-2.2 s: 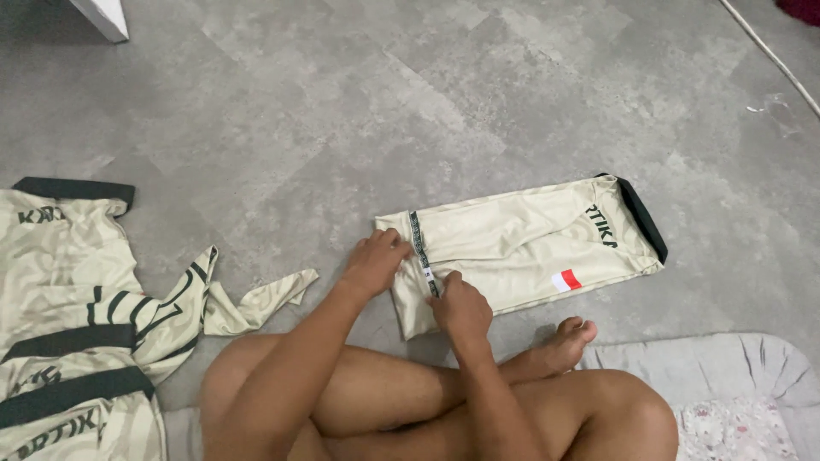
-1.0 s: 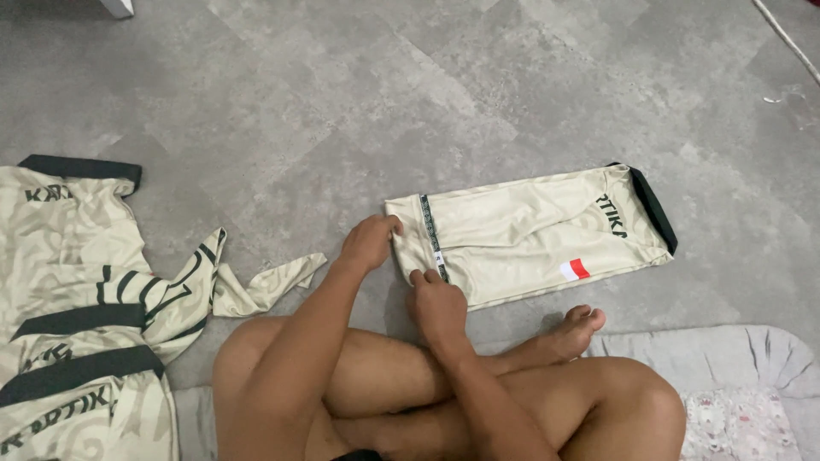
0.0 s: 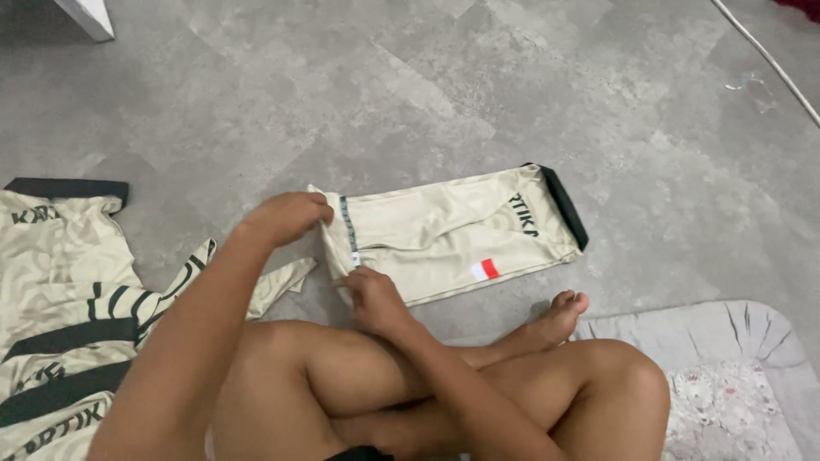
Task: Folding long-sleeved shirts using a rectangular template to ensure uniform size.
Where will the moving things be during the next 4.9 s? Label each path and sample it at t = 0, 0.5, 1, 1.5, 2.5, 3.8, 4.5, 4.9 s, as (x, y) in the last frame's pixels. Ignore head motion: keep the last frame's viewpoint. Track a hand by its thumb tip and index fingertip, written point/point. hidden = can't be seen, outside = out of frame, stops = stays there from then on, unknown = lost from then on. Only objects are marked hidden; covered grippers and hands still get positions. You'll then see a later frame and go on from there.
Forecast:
cream long-sleeved polo shirt with dark collar: (448, 238) (403, 239) (388, 248) (394, 258) (412, 251) (402, 259) stops
left hand: (313, 227)/(322, 224) (370, 189)/(378, 186) (400, 198)/(401, 193) (418, 208)/(421, 202) (446, 206)/(438, 188) (444, 293)/(434, 240) (448, 285)/(432, 229) (442, 285)/(431, 230)
right hand: (352, 291)/(335, 285) (412, 266)/(392, 251) (427, 269)/(408, 260) (438, 281)/(422, 268) (460, 276)/(466, 261) (480, 278)/(483, 277) (480, 227)/(480, 216) (441, 246)/(452, 218)

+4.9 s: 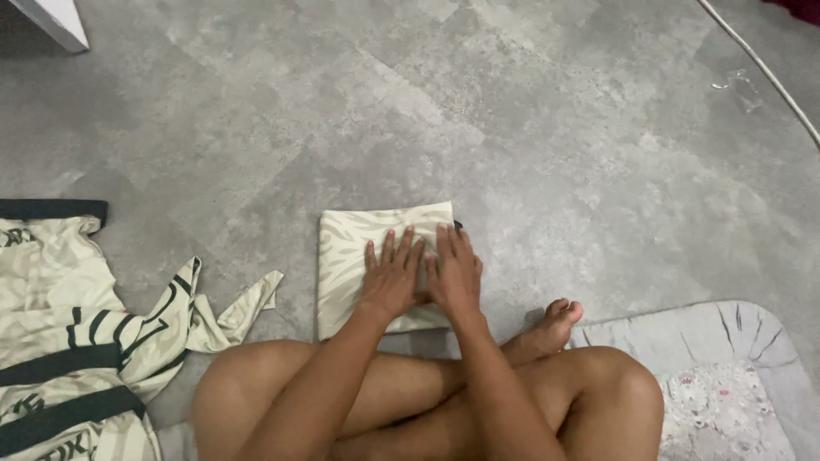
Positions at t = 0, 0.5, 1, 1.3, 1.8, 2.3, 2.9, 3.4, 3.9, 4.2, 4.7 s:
cream long-sleeved polo shirt with dark collar: (389, 266) (397, 264) (430, 251) (427, 249) (403, 239) (401, 237) (413, 247) (388, 243) (402, 238) (424, 260) (426, 277)
left hand: (432, 297)/(420, 241) (397, 295)/(369, 244) (429, 308)/(410, 257) (428, 303)/(404, 253) (432, 307)/(419, 252) (436, 311)/(434, 260) (419, 296)/(430, 288) (375, 244)/(366, 234) (365, 240)/(358, 232) (357, 238)/(367, 229) (374, 272)/(354, 256)
right hand: (429, 258)/(440, 228) (410, 281)/(424, 252) (447, 264)/(470, 241) (481, 274)/(489, 257) (460, 283)/(481, 272) (454, 280)/(472, 268) (494, 262)/(488, 243) (481, 285)/(459, 247) (471, 256)/(471, 244) (505, 248)/(511, 244) (472, 277)/(489, 259)

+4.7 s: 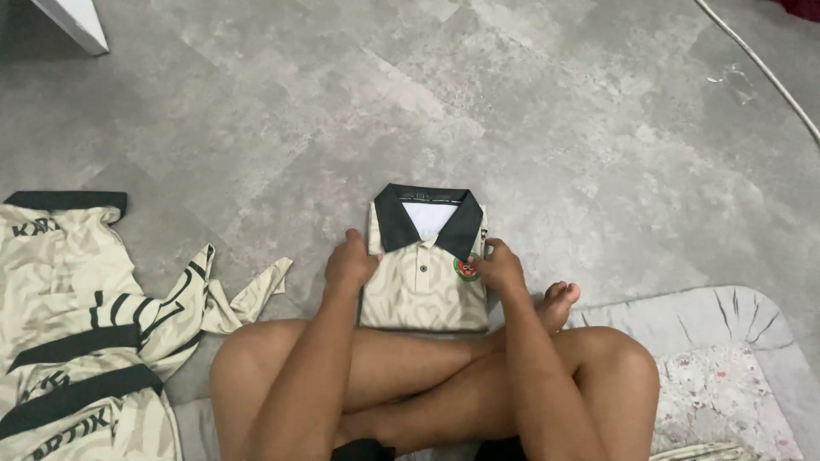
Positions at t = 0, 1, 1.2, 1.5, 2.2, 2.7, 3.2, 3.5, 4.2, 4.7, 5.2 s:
left hand: (374, 257)/(355, 242) (370, 224)/(360, 219) (371, 219)/(362, 217) (369, 213)/(364, 212) (368, 212)/(364, 211) (365, 216)/(362, 210) (365, 214)/(362, 208) (364, 214)/(362, 207) (365, 209)/(359, 205) (360, 206)/(357, 198) (407, 231)/(380, 200)
right hand: (470, 262)/(486, 245) (481, 227)/(484, 210) (479, 221)/(475, 203) (474, 223)/(487, 204) (479, 216)/(488, 197) (478, 219)/(485, 199) (475, 216)/(477, 198) (472, 212)/(472, 205) (482, 210)/(487, 204) (474, 208)/(483, 194) (428, 227)/(447, 204)

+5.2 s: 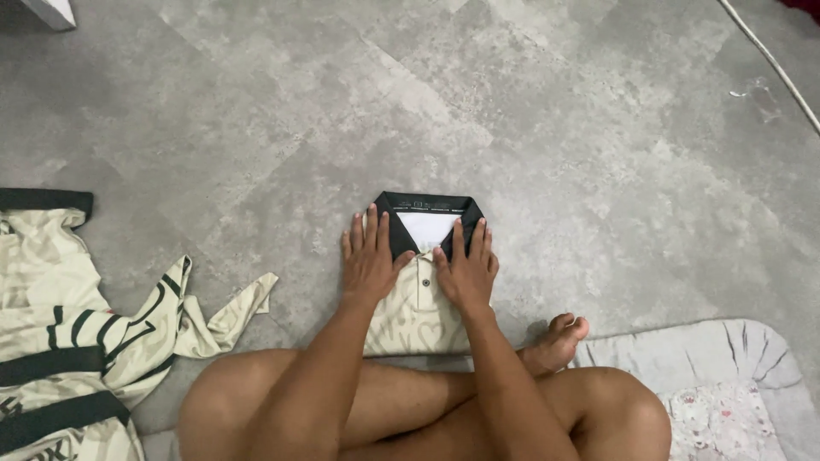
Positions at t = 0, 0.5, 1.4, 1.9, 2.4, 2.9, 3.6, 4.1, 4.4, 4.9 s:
cream long-sleeved polo shirt with dark collar: (422, 277) (426, 274) (428, 275) (429, 278) (430, 273) (432, 272) (521, 262) (787, 400) outside outside
left hand: (413, 252)/(385, 216) (373, 233)/(356, 233) (381, 236)/(369, 232) (385, 228)/(371, 232) (381, 216)/(377, 213) (375, 219)/(378, 216) (463, 223)/(472, 218) (741, 331)/(734, 329) outside outside
right hand: (436, 249)/(456, 223) (480, 242)/(488, 244) (486, 234)/(492, 230) (487, 237)/(483, 243) (499, 230)/(489, 250) (508, 233)/(492, 235) (624, 246)/(604, 249) outside outside outside

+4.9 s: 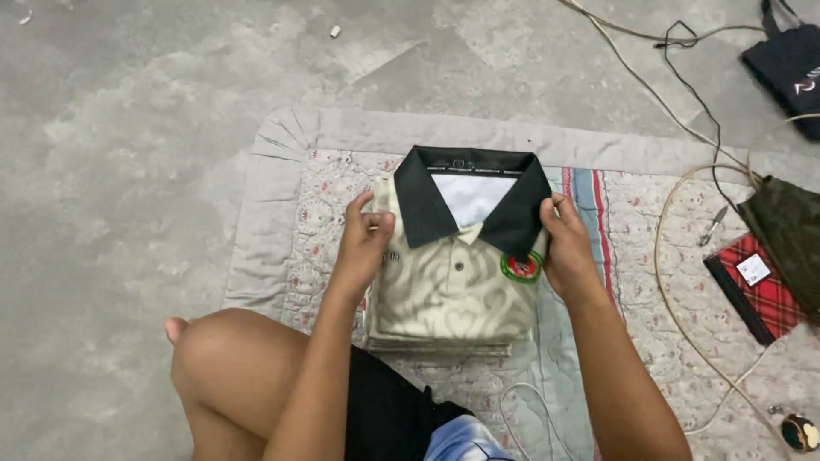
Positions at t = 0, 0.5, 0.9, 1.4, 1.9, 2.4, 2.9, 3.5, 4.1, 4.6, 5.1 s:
left hand: (389, 214)/(370, 194) (398, 283)/(376, 260) (385, 282)/(364, 249) (383, 286)/(364, 256) (488, 337)/(464, 284) (489, 331)/(476, 283) (460, 341)/(402, 295) (456, 357)/(440, 299) outside outside outside
right hand: (551, 197)/(541, 193) (523, 269)/(556, 237) (496, 284)/(530, 253) (492, 291)/(524, 257) (431, 216)/(431, 174) (435, 201)/(441, 166) (440, 197)/(453, 155) (414, 213)/(420, 169) outside unknown

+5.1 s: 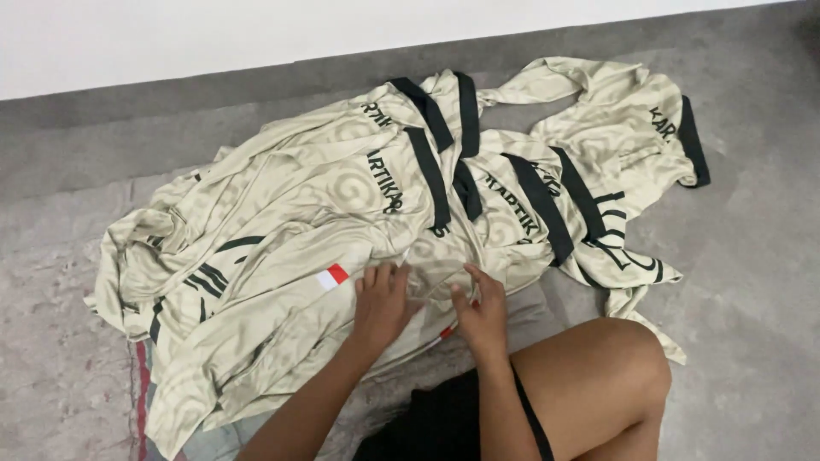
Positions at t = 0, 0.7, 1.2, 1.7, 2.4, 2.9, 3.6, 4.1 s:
cream long-sleeved polo shirt with dark collar: (307, 262) (297, 266) (273, 293) (270, 300) (256, 352) (282, 329) (311, 307) (688, 343)
left hand: (421, 301)/(409, 266) (381, 258)/(377, 242) (423, 300)/(434, 282) (309, 333)/(300, 310) (277, 357)/(273, 344) (260, 363)/(260, 345) (267, 388)/(269, 343) (516, 324)/(522, 294)
right hand: (452, 287)/(465, 264) (420, 315)/(420, 291) (446, 297)/(442, 304) (428, 324)/(417, 314) (445, 283)/(467, 252) (473, 314)/(467, 291) (558, 281)/(545, 231) outside

